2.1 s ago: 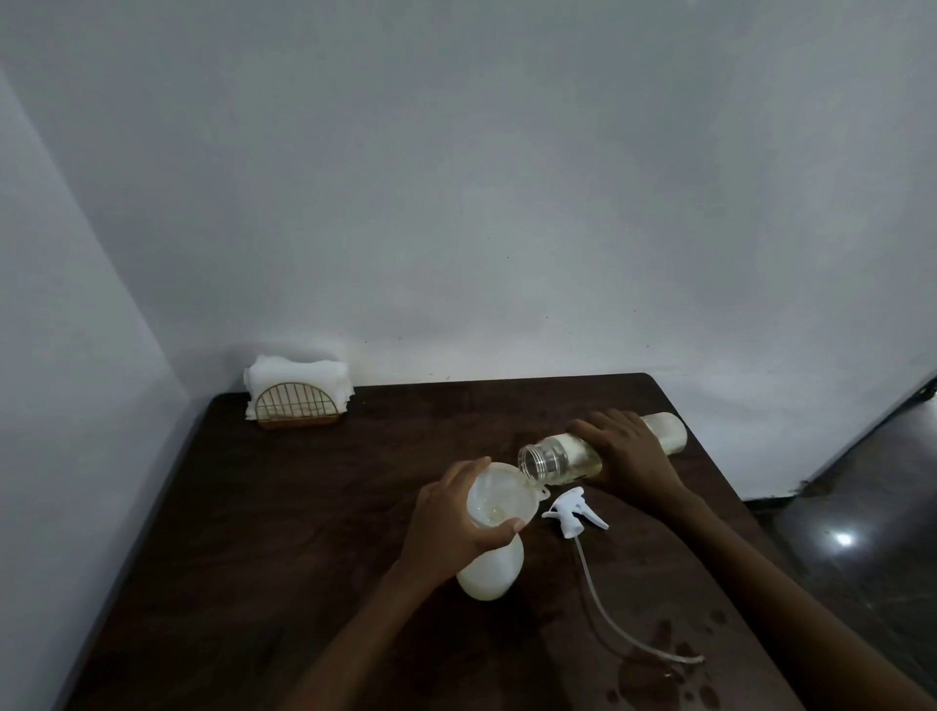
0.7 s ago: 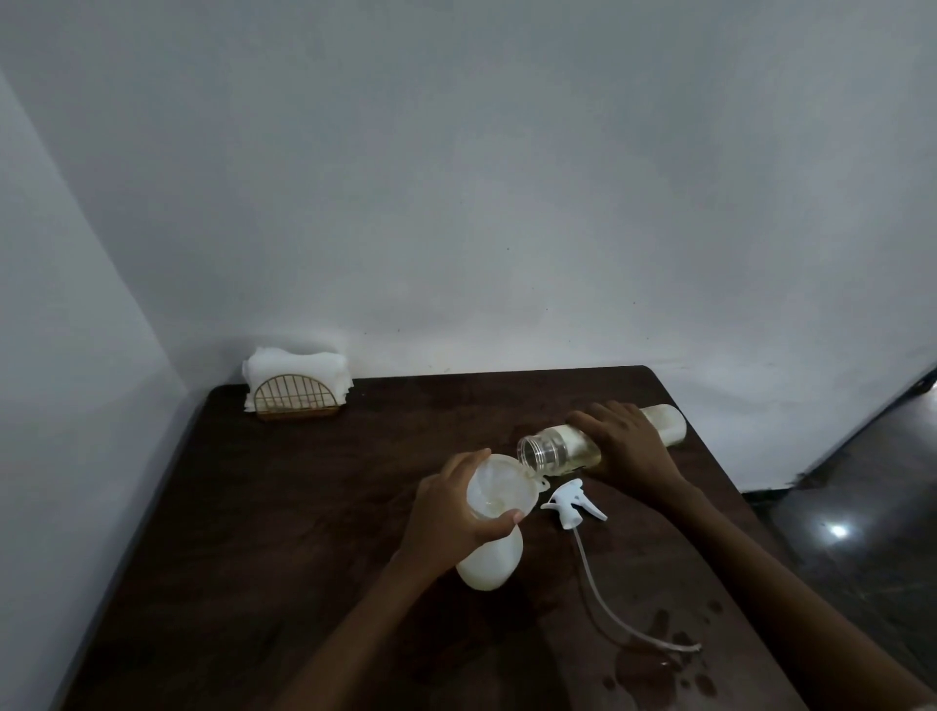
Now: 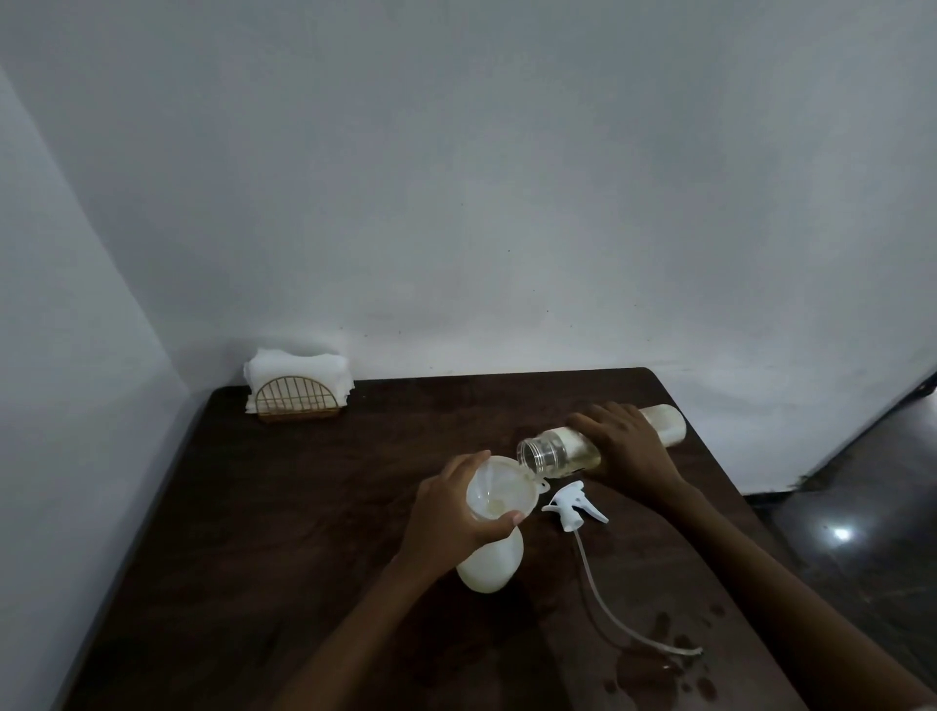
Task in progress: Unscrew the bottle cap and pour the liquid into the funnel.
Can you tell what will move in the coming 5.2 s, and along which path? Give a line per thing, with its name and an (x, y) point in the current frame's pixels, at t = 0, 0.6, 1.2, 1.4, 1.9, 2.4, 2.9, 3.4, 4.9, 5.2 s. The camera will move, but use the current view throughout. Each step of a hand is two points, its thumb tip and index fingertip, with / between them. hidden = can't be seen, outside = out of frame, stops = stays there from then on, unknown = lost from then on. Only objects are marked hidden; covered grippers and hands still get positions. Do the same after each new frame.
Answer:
clear glass bottle: (602, 441) (602, 441) (600, 438) (600, 437) (598, 438) (579, 432) (598, 416) (579, 440) (594, 437) (594, 436)
right hand: (574, 470)/(570, 427) (574, 470)/(570, 428) (574, 469)/(568, 425) (572, 467)/(568, 425) (569, 469)/(568, 428) (559, 460)/(562, 420) (566, 425)/(573, 404) (545, 470)/(552, 426) (553, 450)/(564, 420) (552, 449)/(564, 418)

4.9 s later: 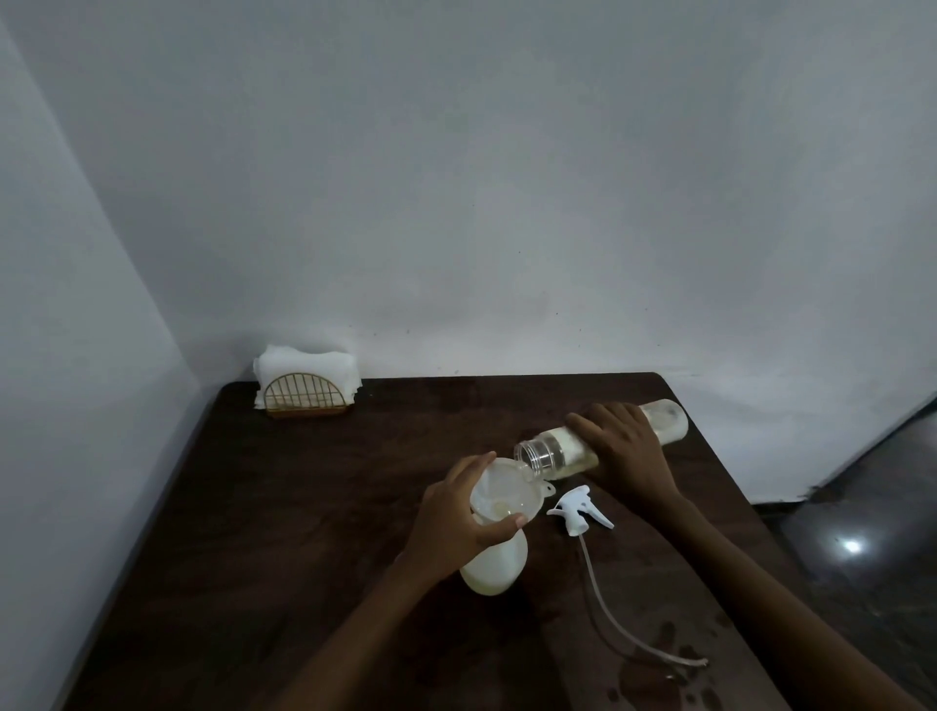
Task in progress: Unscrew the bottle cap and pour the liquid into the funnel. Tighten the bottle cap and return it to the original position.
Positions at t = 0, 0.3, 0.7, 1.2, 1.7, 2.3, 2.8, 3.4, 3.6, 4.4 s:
clear glass bottle: (602, 441) (602, 440) (600, 442) (590, 446) (621, 387) (585, 355) (538, 357) (543, 360) (549, 360) (559, 371)
purple bottle cap: hidden hidden hidden hidden hidden (427, 404) (505, 292) (510, 314) (509, 317) (499, 328)
left hand: (528, 514)/(495, 452) (528, 514)/(495, 452) (528, 513)/(496, 451) (531, 518)/(486, 432) (434, 568)/(435, 521) (449, 402)/(416, 375) (538, 311)/(487, 300) (514, 342)/(499, 290) (502, 339)/(504, 298) (519, 328)/(497, 315)
right hand: (560, 454)/(571, 424) (559, 453)/(572, 422) (559, 454)/(571, 425) (554, 469)/(567, 427) (583, 384)/(599, 364) (552, 352)/(562, 333) (502, 370)/(521, 326) (503, 372)/(525, 335) (511, 370)/(534, 337) (505, 377)/(536, 346)

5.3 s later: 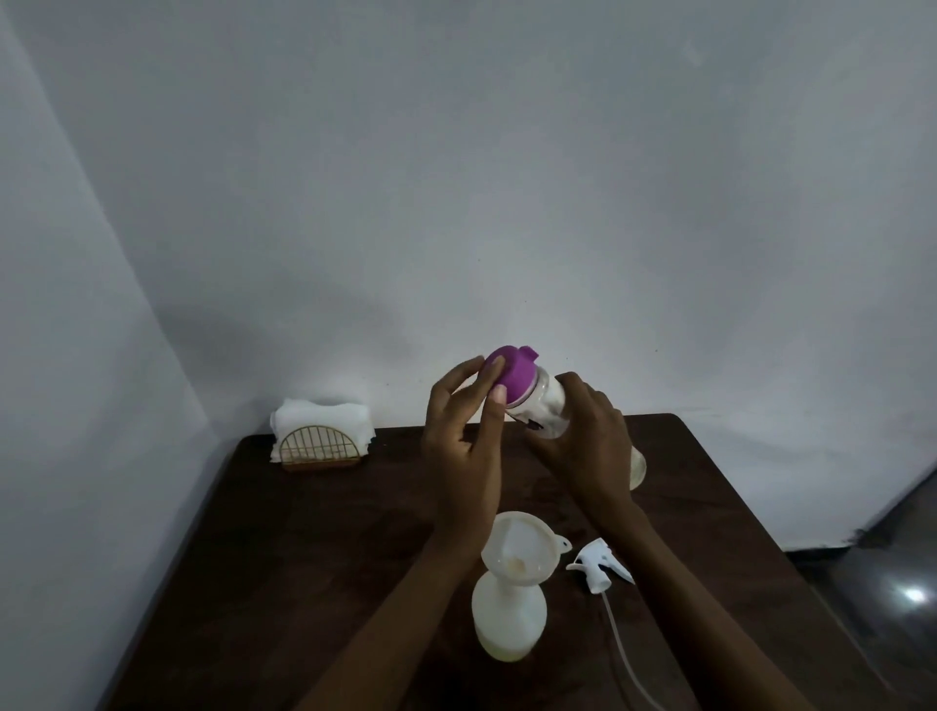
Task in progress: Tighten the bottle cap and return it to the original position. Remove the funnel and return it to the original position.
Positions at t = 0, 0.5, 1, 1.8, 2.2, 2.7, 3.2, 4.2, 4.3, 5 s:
clear glass bottle: (567, 424) (560, 430) (554, 430) (548, 434) (550, 436) (542, 442) (522, 408) (410, 414) stops
purple bottle cap: (511, 374) (503, 372) (493, 368) (492, 356) (505, 347) (484, 350) (488, 331) (410, 365) stops
left hand: (503, 387)/(495, 354) (502, 372)/(503, 350) (531, 360)/(492, 344) (519, 347)/(491, 332) (506, 338)/(504, 326) (531, 365)/(513, 336) (528, 353)/(512, 301) (422, 380)/(404, 359) (421, 381)/(401, 357) (482, 459)/(488, 447)
right hand: (522, 426)/(547, 399) (510, 426)/(536, 402) (506, 423)/(534, 406) (500, 418)/(537, 406) (500, 412)/(539, 401) (487, 431)/(515, 403) (477, 415)/(494, 379) (479, 467)/(469, 448) (477, 468)/(468, 450) (516, 482)/(505, 472)

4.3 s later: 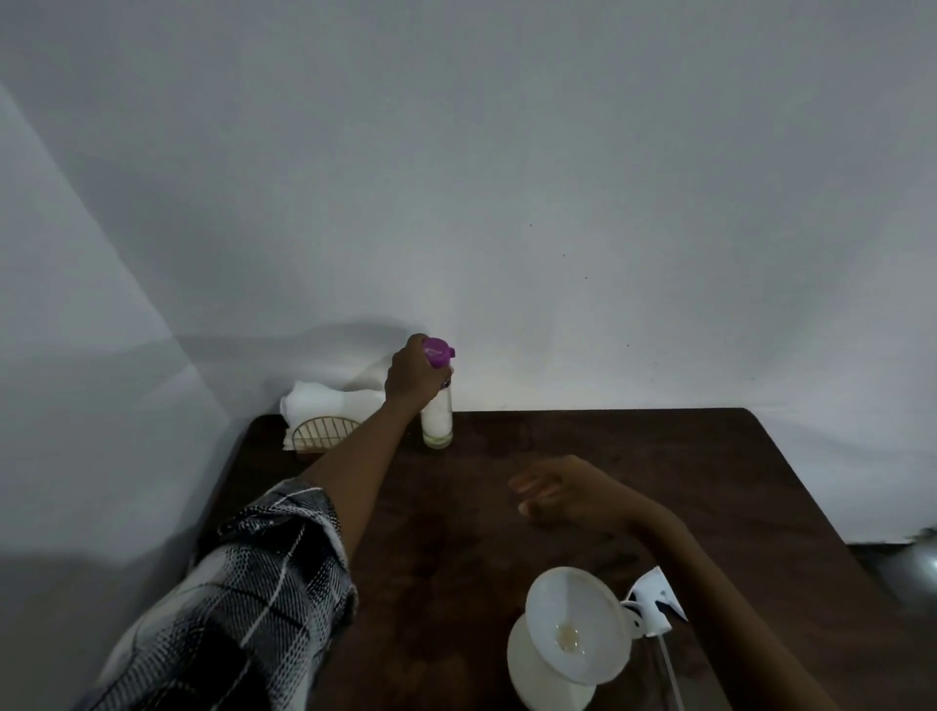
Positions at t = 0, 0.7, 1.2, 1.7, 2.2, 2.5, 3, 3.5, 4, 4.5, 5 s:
white plastic funnel: (578, 625) (578, 625) (578, 621) (580, 622) (578, 623) (577, 624) (578, 624) (561, 506) (506, 428) (500, 436) (510, 441)
left hand: (451, 373)/(428, 341) (529, 501)/(538, 483) (526, 605)/(532, 579) (530, 606)/(539, 581) (527, 614)/(538, 586) (527, 610)/(538, 582) (530, 610)/(541, 586) (513, 497)/(519, 461) (486, 439)/(476, 415) (476, 444)/(469, 426) (498, 515)/(512, 501)
right hand: (521, 502)/(509, 473) (572, 532)/(557, 514) (638, 600)/(625, 604) (635, 614)/(617, 600) (632, 607)/(613, 592) (631, 608)/(610, 591) (630, 607)/(610, 592) (616, 506)/(600, 484) (535, 437)/(530, 432) (528, 450)/(525, 439) (585, 493)/(579, 483)

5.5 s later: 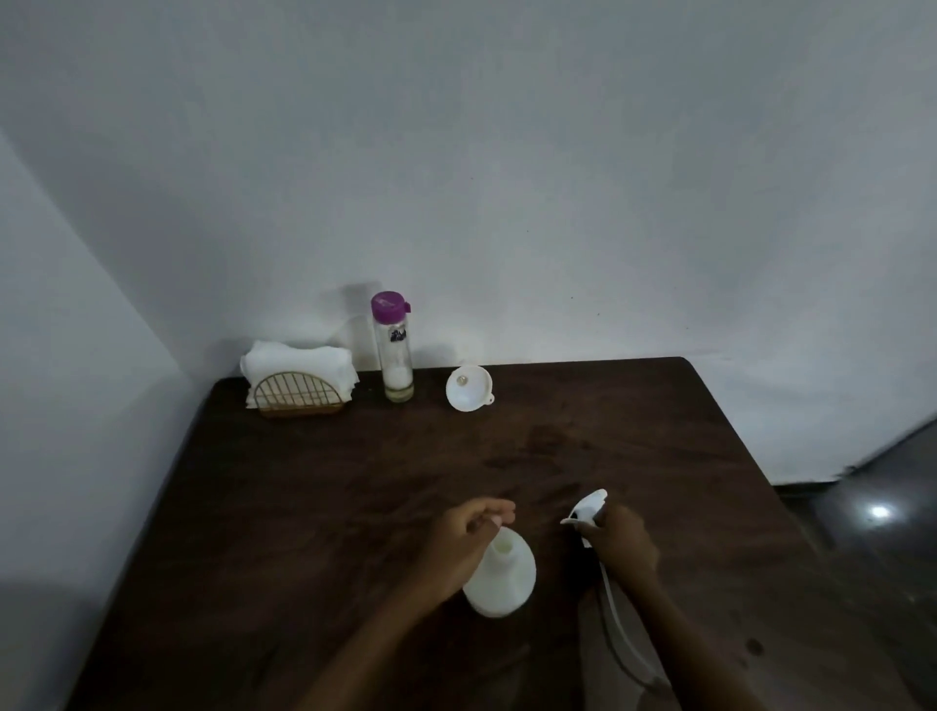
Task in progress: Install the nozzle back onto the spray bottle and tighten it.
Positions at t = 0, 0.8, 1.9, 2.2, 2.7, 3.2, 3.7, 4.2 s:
white spray nozzle with tube: (589, 513) (626, 366) (646, 375) (647, 394) (604, 423) (550, 451) (512, 507) (515, 514)
left hand: (496, 516)/(516, 506) (497, 520)/(512, 495) (508, 499)/(515, 492) (501, 513)/(506, 504) (505, 533)/(514, 520) (512, 559)/(509, 513) (511, 554)/(502, 510) (525, 535)/(514, 500)
right hand: (570, 522)/(594, 537) (622, 361)/(615, 368) (631, 362)/(638, 371) (622, 386)/(632, 395) (583, 432)/(596, 423) (530, 477)/(539, 457) (503, 537)/(505, 516) (498, 547)/(502, 533)

